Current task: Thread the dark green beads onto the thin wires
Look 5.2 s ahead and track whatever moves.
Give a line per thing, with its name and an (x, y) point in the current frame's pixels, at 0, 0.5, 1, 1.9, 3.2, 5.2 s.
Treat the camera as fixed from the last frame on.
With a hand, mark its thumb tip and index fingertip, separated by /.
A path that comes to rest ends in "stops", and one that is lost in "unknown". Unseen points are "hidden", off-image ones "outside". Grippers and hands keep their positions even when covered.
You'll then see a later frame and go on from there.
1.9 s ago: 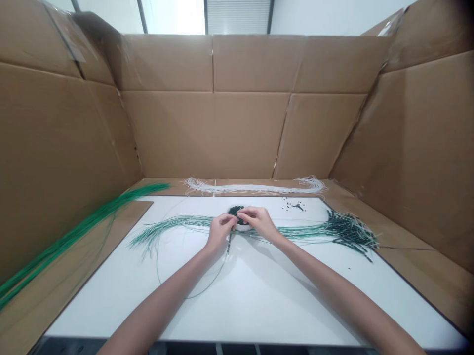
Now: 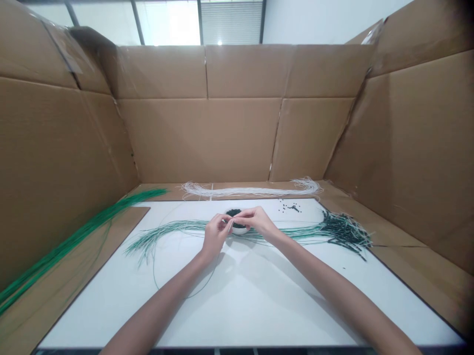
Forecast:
thin green wire with beads: (156, 279) (157, 284) (174, 270) (163, 261) (157, 267) (250, 202)
left hand: (233, 221)/(233, 222) (234, 222)/(232, 221) (228, 217)/(231, 222) (233, 221)/(233, 224) (232, 219)/(233, 222) (161, 196)/(163, 195)
right hand: (236, 219)/(233, 219) (236, 219)/(235, 220) (249, 202)/(250, 205) (255, 195)/(253, 199) (243, 212)/(243, 208) (366, 223)/(365, 218)

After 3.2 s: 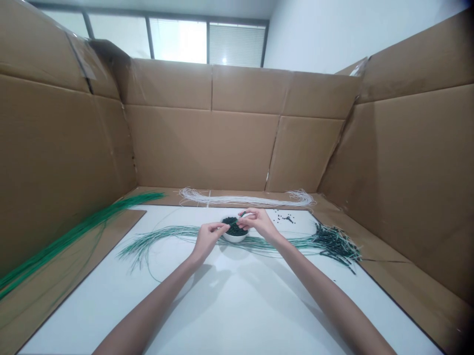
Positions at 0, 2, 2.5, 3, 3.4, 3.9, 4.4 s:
thin green wire with beads: (151, 272) (247, 210) (254, 232) hidden hidden hidden hidden
left hand: (229, 226)/(229, 230) (160, 200)/(162, 199) (165, 230)/(159, 234) (170, 225)/(175, 213) (198, 205)/(201, 197) (153, 202)/(149, 199) (144, 202)/(143, 200)
right hand: (240, 220)/(240, 216) (355, 237)/(355, 232) (335, 245)/(336, 243) (317, 235)/(309, 228) (247, 208)/(244, 206) (238, 208)/(235, 207) (236, 202)/(236, 204)

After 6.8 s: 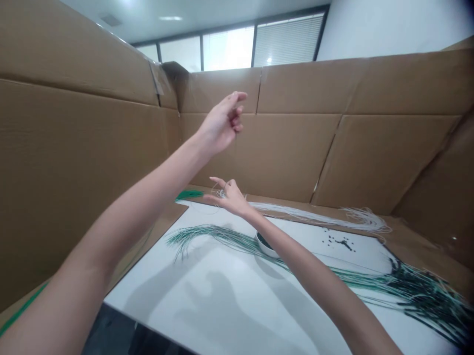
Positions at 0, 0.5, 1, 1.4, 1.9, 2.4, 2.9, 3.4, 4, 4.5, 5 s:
thin green wire: (172, 179) (196, 150) hidden hidden hidden hidden hidden (203, 223) (214, 217) stops
thin white string: (220, 191) (256, 186) (258, 179) (256, 176) (260, 171) (268, 196) (285, 204) (309, 199) (284, 208) (283, 215) (284, 218)
left hand: (238, 94)/(246, 100) (179, 109)/(180, 131) (210, 159)/(206, 156) (262, 240)/(262, 247) (253, 209)/(252, 214) (258, 190)/(267, 192) (279, 215)/(272, 229) (279, 234)/(269, 246) (281, 209)/(287, 211) (284, 216)/(279, 228) (287, 222)/(281, 231)
right hand: (207, 197)/(212, 178) (263, 185)/(260, 197) (270, 168)/(266, 195) (265, 166)/(261, 192) (265, 178)/(262, 169) (280, 195)/(271, 196) (293, 215)/(282, 211) (313, 198)/(302, 195) (285, 212)/(281, 210) (287, 215)/(286, 210) (287, 217)/(284, 219)

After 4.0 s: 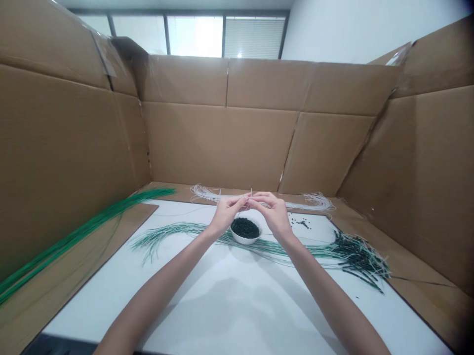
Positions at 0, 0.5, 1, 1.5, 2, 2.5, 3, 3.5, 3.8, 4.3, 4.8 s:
thin white string: (250, 197) (250, 204) (252, 207) (249, 208) (237, 212) (237, 221) (242, 225) stops
left hand: (248, 199)/(254, 200) (251, 205)/(247, 217) (254, 210)/(249, 220) (249, 209)/(250, 214) (237, 214)/(238, 217) (236, 221)/(237, 224) (238, 228)/(240, 230) unknown
right hand: (251, 201)/(248, 200) (253, 204)/(253, 199) (254, 206)/(251, 208) (252, 207)/(251, 210) (246, 234)/(243, 235) (246, 229)/(242, 229) stops

